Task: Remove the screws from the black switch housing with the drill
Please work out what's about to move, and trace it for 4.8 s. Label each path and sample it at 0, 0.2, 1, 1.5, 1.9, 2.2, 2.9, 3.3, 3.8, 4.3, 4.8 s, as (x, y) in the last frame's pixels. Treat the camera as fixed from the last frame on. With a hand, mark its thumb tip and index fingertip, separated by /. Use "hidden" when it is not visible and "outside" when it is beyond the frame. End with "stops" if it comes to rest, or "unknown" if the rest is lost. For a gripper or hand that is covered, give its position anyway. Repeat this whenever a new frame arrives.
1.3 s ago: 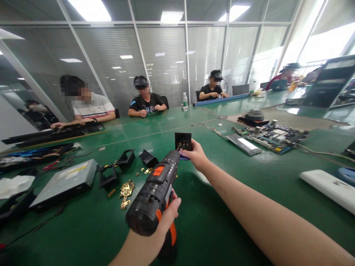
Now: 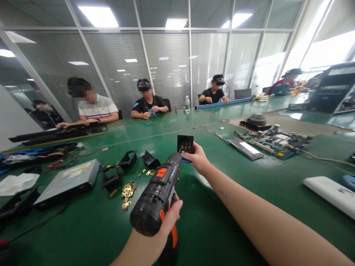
left hand: (182, 200)/(179, 203) (182, 200)/(179, 202) (184, 204)/(178, 201) (183, 204)/(178, 203) (181, 202)/(178, 201) (180, 201)/(177, 197) (180, 202)/(175, 188) (184, 204)/(178, 188) (183, 207)/(176, 192) (184, 206)/(180, 201) (184, 206)/(179, 202)

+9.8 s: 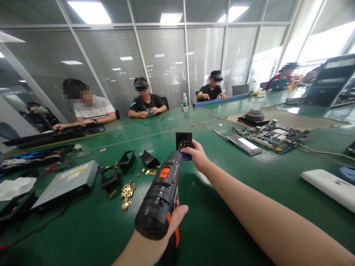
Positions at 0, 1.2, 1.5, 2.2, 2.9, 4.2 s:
left hand: (186, 205)/(181, 203) (182, 203)/(178, 199) (183, 204)/(179, 200) (180, 204)/(171, 198) (188, 212)/(183, 194) (188, 211)/(181, 202)

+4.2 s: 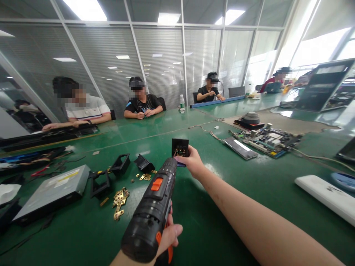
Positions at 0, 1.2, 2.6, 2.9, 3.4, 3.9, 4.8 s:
left hand: (182, 224)/(175, 213) (183, 227)/(173, 215) (184, 230)/(174, 220) (183, 229)/(175, 218) (184, 229)/(176, 218) (183, 229)/(175, 219) (184, 229)/(175, 216)

